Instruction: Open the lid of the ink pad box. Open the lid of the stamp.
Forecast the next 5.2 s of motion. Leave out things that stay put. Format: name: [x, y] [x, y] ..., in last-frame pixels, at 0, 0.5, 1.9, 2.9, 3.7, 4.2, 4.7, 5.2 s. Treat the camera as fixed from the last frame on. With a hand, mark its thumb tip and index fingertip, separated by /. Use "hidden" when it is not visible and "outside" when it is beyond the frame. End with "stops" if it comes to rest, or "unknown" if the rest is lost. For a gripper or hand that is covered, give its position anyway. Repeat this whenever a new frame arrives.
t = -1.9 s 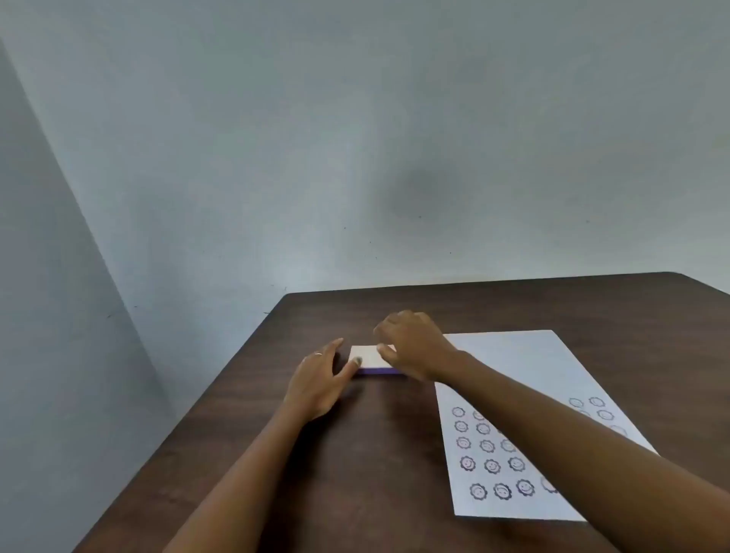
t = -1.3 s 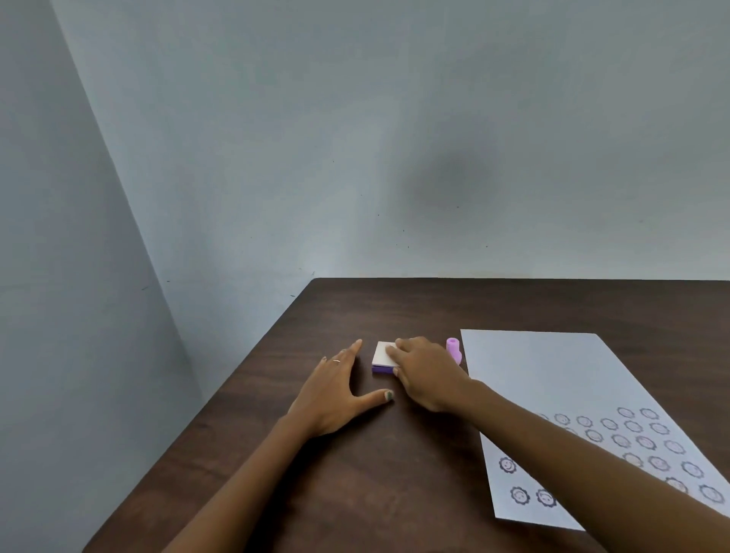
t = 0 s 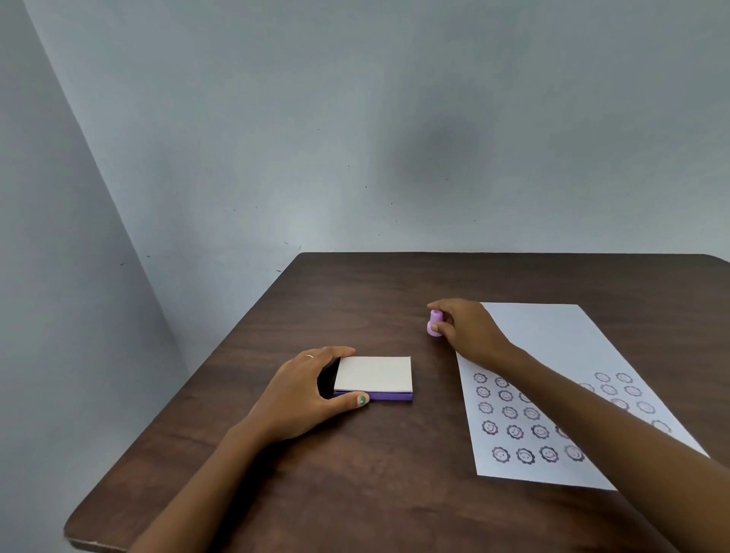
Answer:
small pink stamp: [436, 323] [436, 369] [438, 369] [438, 369] [467, 293] [459, 304] [454, 298] [475, 289]
round stamp cap with yellow smiley: hidden hidden hidden hidden [461, 287] [452, 300] [446, 292] [451, 346]
left hand: [366, 395]/[357, 348] [367, 395]/[356, 348] [365, 394]/[347, 332] [365, 395]/[349, 333] [468, 300]/[465, 271] [456, 309]/[449, 283] [448, 302]/[439, 278] [462, 344]/[457, 330]
right hand: [434, 318]/[430, 308] [436, 367]/[423, 347] [377, 312]/[383, 326] [414, 373]/[415, 353] [477, 289]/[455, 288] [469, 301]/[451, 290] [467, 299]/[455, 283] [486, 291]/[471, 274]

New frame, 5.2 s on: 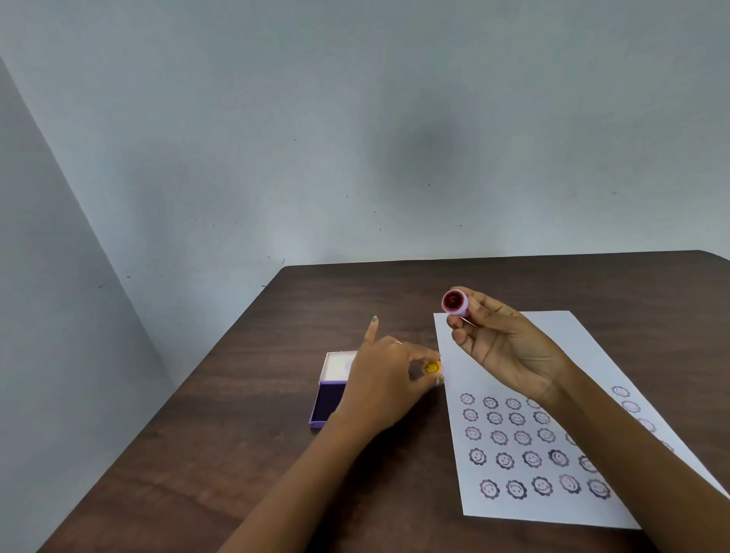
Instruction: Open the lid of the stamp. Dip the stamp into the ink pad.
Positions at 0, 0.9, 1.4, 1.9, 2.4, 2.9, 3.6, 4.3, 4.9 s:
small pink stamp: [456, 303] [372, 372] [328, 398] [323, 407] [324, 407] [323, 410] [324, 408] [325, 406] [349, 366]
left hand: [445, 363]/[441, 347] [308, 383]/[306, 345] [319, 424]/[309, 353] [318, 424]/[309, 355] [318, 425]/[310, 357] stops
right hand: [467, 306]/[450, 289] [367, 370]/[373, 352] [324, 392]/[313, 373] [319, 400]/[303, 382] [323, 398]/[307, 384] [322, 405]/[306, 395] [326, 398]/[310, 386] [325, 394]/[312, 381] [349, 363]/[350, 346]

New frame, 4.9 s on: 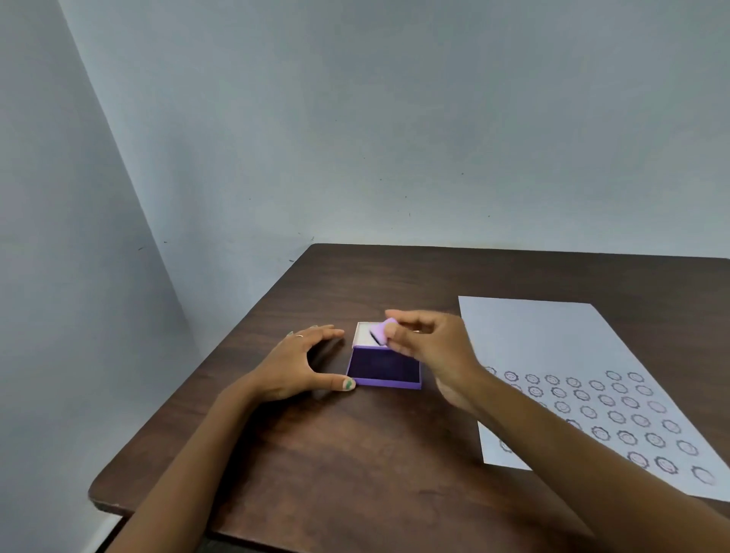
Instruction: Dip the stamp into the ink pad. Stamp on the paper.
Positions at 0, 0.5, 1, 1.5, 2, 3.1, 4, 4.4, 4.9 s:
small pink stamp: [383, 332] [424, 312] [597, 307] [601, 346] [592, 368] [589, 372] stops
left hand: [353, 381]/[346, 328] [355, 371]/[347, 325] [485, 347]/[480, 315] [576, 406]/[542, 339] [576, 413]/[546, 343] [581, 415]/[545, 344] [575, 414]/[543, 346] stops
right hand: [386, 328]/[386, 313] [438, 314]/[419, 299] [619, 307]/[603, 293] [602, 347]/[594, 324] [591, 366]/[575, 344] [585, 367]/[574, 351] stops

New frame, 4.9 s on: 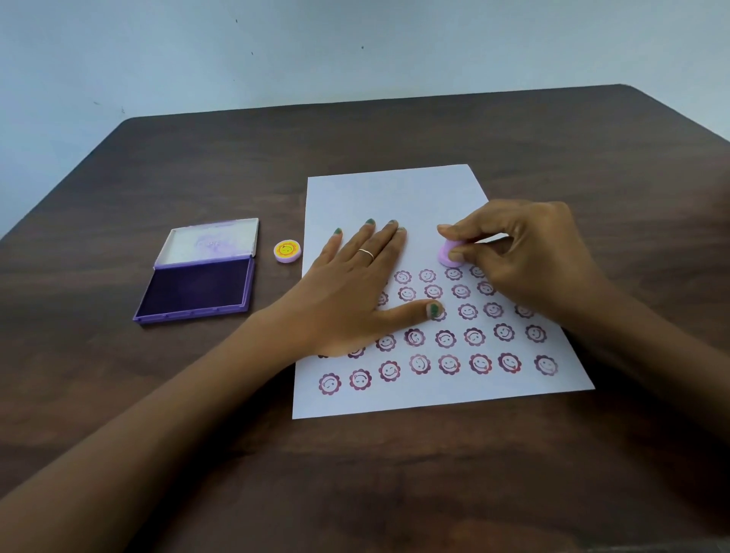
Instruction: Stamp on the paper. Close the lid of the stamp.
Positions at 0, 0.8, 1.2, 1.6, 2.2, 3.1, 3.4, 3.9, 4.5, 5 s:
small pink stamp: [452, 251] [510, 200] [474, 131] [417, 160] [406, 171] [384, 179] [383, 183] [381, 186] [354, 228] [286, 217]
round stamp cap with yellow smiley: [287, 251] [287, 251] [287, 251] [287, 250] [315, 209] [366, 188] [367, 192] [370, 194] hidden hidden
left hand: [427, 308]/[407, 223] [429, 311]/[405, 225] [368, 234]/[354, 200] [312, 268]/[312, 234] [333, 219]/[325, 201] [369, 185]/[361, 176] [370, 189]/[359, 179] [350, 174]/[347, 157] [137, 220]/[150, 208] [187, 274]/[163, 204]
right hand: [449, 248]/[442, 227] [521, 194]/[520, 178] [484, 129]/[485, 114] [426, 155]/[427, 139] [415, 165]/[415, 149] [395, 176]/[391, 158] [391, 179]/[389, 162] [386, 179]/[393, 160] [357, 221]/[363, 197] [292, 209]/[292, 192]

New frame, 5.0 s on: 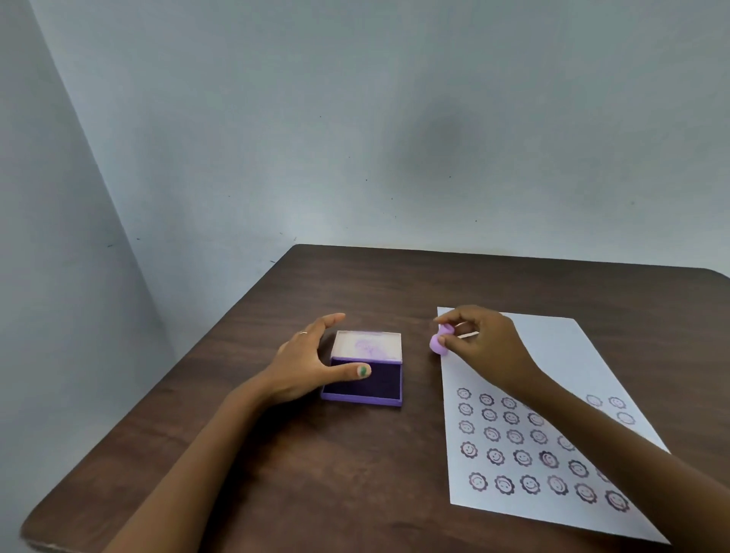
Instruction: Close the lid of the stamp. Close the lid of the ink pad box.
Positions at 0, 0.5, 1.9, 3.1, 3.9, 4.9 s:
left hand: [368, 367]/[345, 313] [363, 401]/[350, 314] [361, 405]/[336, 306] [343, 397]/[355, 352] [349, 400]/[357, 349] [361, 376]/[378, 340]
right hand: [439, 333]/[439, 320] [416, 324]/[419, 301] [355, 348]/[352, 345] [367, 399]/[370, 357] [373, 395]/[369, 370] [388, 392]/[369, 370]

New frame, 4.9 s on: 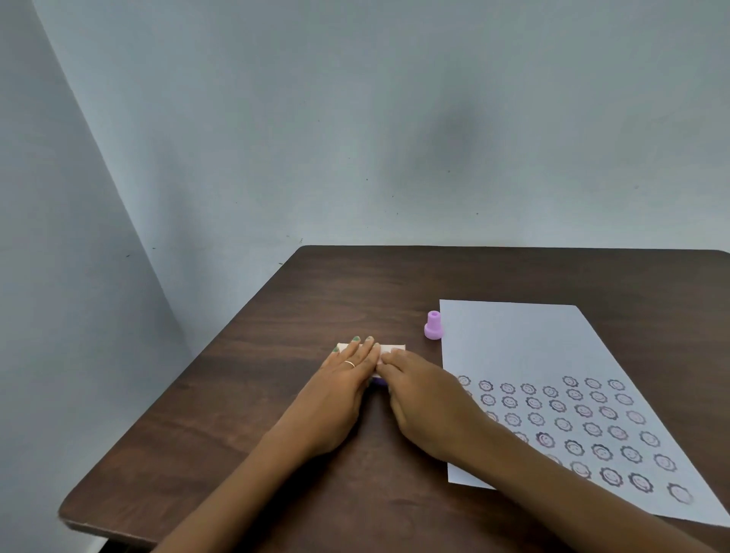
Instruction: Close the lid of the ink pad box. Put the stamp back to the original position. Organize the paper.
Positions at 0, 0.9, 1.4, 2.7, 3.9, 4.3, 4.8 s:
purple ink pad box with white lid: [372, 361] [366, 307] [370, 310] [368, 309] stops
small pink stamp: [433, 325] [433, 325] [433, 325] [411, 302] stops
white paper sheet with stamped smileys: [538, 387] [538, 387] [538, 387] [538, 387] [538, 385] [525, 374] [522, 370]
left hand: [365, 367]/[380, 333] [359, 319]/[368, 290] [377, 317]/[369, 288] [375, 318]/[371, 290] [465, 350]/[460, 313] [454, 339]/[446, 309] [451, 332]/[445, 301]
right hand: [390, 381]/[372, 362] [363, 323]/[371, 303] [427, 313]/[427, 289] [410, 302]/[406, 293] [485, 331]/[487, 309] [475, 327]/[479, 306] [472, 321]/[474, 299]

